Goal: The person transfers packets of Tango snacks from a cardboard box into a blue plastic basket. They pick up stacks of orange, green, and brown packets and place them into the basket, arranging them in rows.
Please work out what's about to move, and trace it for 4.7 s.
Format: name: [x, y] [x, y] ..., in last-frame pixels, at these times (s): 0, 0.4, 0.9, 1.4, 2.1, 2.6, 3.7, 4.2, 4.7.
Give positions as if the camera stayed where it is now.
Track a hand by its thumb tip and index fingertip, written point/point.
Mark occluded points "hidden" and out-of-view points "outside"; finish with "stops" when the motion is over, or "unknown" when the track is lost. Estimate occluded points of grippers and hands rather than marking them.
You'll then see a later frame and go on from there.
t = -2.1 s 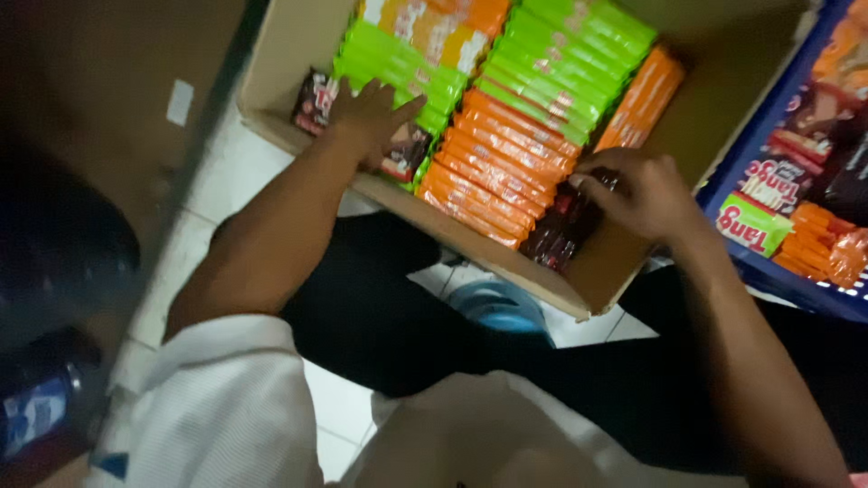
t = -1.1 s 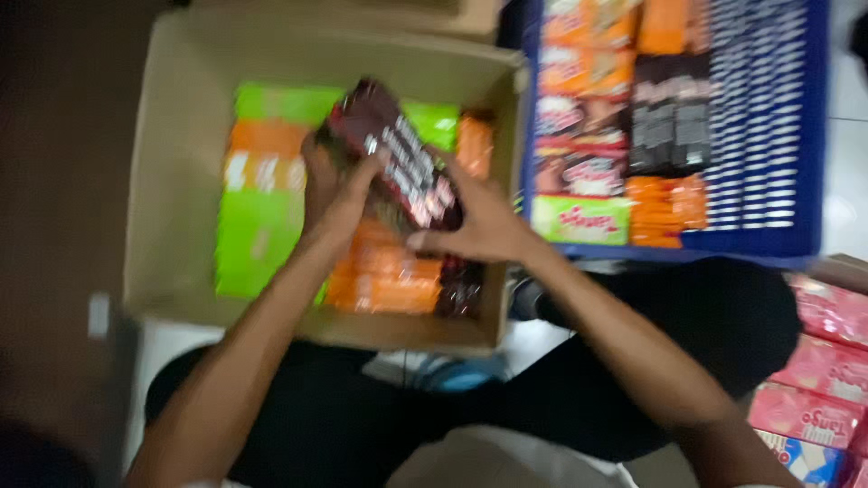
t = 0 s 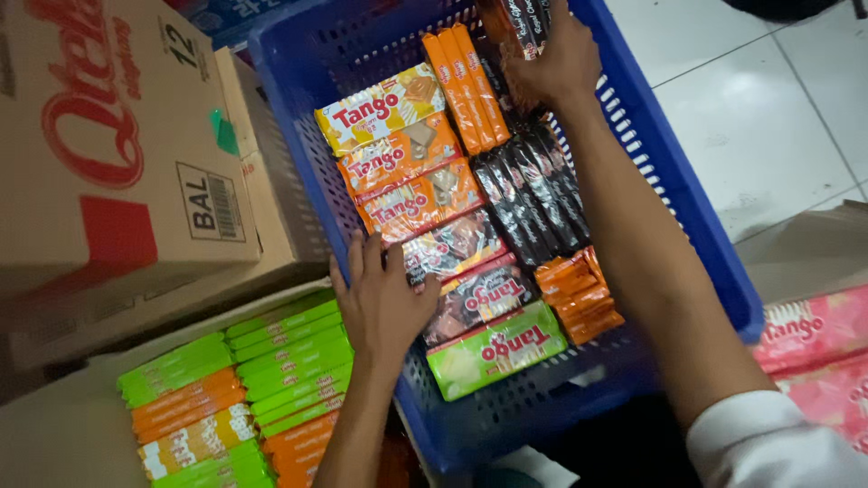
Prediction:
stack of dark brown Tango packets: [521, 27] [498, 46] [495, 50] [496, 63] [442, 292] hidden hidden hidden hidden
stack of dark brown Tango packets: [402, 448] [402, 448] [402, 448] [402, 448] [402, 448] [402, 448] [403, 444] [397, 442] [380, 478]
left hand: [431, 283]/[397, 257] [431, 287]/[402, 260] [433, 284]/[402, 260] [428, 281]/[399, 262] [392, 370]/[356, 336] [297, 476]/[292, 443] [401, 432]/[405, 424] [401, 414]/[406, 410] [381, 448]/[391, 453]
right hand: [505, 51]/[543, 8] [489, 80]/[511, 28] [476, 92]/[498, 48] [489, 119]/[500, 67] [410, 439]/[417, 444] [353, 463]/[378, 440] unknown

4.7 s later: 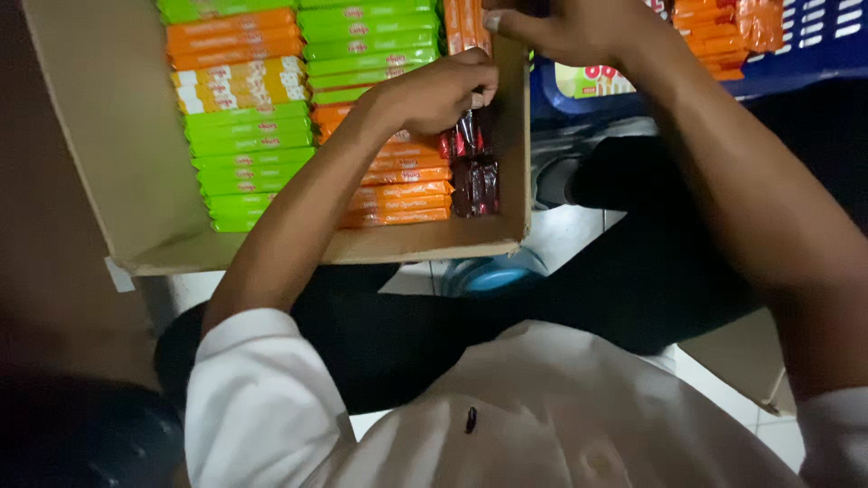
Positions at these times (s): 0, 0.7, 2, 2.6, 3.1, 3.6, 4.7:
stack of dark brown Tango packets: [468, 131] outside outside outside outside [777, 9] [774, 24]
left hand: [474, 107]/[486, 110] outside outside outside outside outside outside
right hand: [497, 22]/[489, 8] outside [756, 1]/outside [725, 39]/outside [698, 57]/outside [673, 64]/[660, 4] [671, 53]/[664, 3]

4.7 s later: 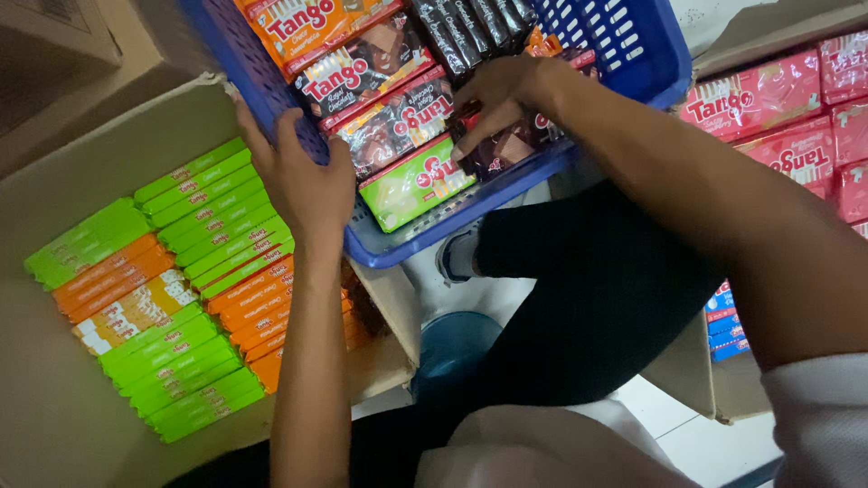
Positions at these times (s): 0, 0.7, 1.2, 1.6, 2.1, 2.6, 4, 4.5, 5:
stack of dark brown Tango packets: [522, 133] [514, 133] [442, 171] [420, 180] [417, 195] [422, 190] [429, 187] [424, 178] [424, 178]
left hand: [327, 142]/[305, 119] [327, 148]/[308, 122] [332, 148]/[313, 122] [331, 149]/[313, 126] [334, 149]/[313, 125] [337, 148]/[312, 123] [262, 181]/[263, 167] [371, 329]/[376, 275] [362, 322]/[376, 287]
right hand: [464, 171]/[452, 114] [506, 168]/[472, 120] [442, 198]/[396, 151] [444, 211]/[379, 162] [426, 224]/[374, 184] [449, 216]/[416, 163] [426, 209]/[410, 158] [367, 199]/[357, 152] unknown

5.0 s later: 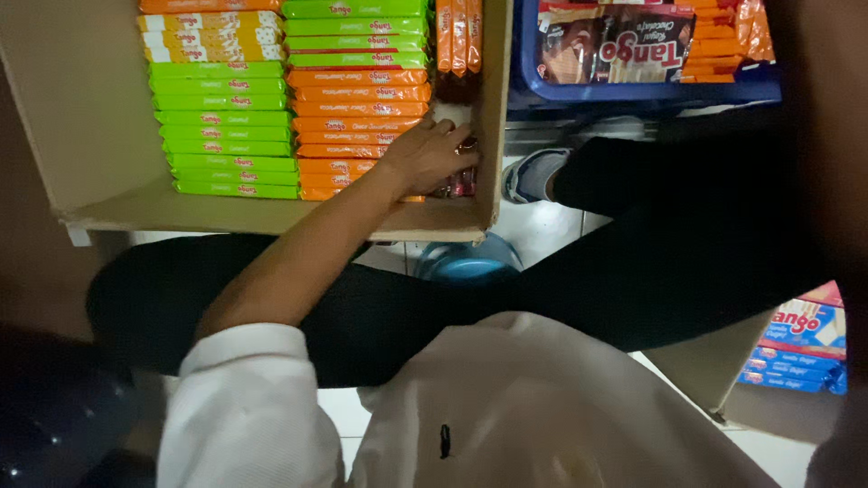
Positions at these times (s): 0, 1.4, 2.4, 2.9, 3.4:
stack of dark brown Tango packets: [456, 174] [474, 46] outside outside outside
left hand: [440, 187]/[474, 159] [445, 37]/outside outside [556, 24]/outside [558, 24]/outside

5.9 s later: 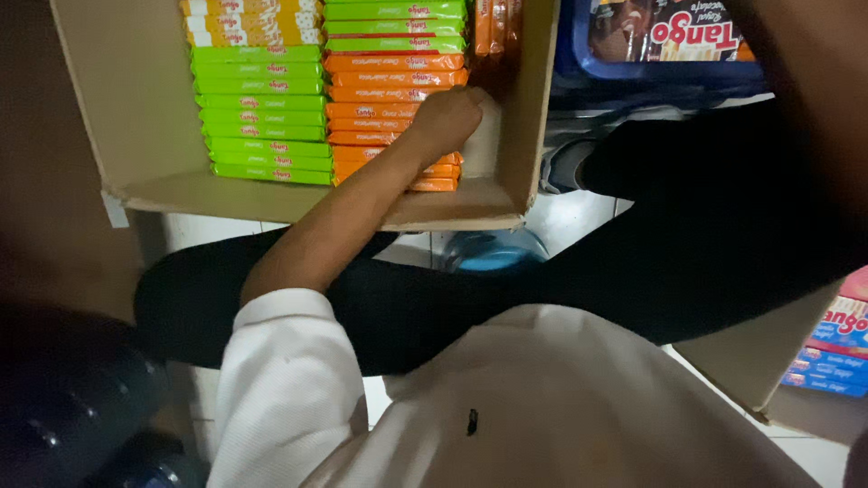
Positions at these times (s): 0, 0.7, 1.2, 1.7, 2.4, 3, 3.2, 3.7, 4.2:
stack of orange Tango packets: [387, 117] [388, 133] [407, 117] outside outside outside outside outside outside
left hand: [465, 121]/[475, 117] [352, 138]/[355, 134] [360, 92]/[367, 89] outside outside outside outside outside outside

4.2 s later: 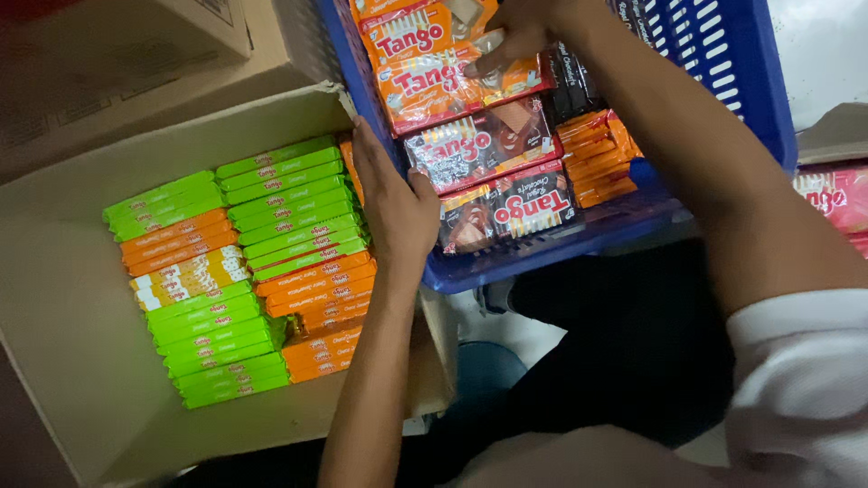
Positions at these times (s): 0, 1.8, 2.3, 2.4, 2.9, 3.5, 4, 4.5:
orange Tango packet: [321, 355] [352, 347] [347, 339] [347, 338] [355, 325] [271, 193] outside outside
left hand: [410, 180]/[359, 128] [338, 377]/[356, 321] [348, 374]/[383, 334] [351, 373]/[374, 318] [360, 361]/[368, 303] [289, 260]/[241, 197] [425, 108]/[380, 60] [423, 128]/[389, 68]

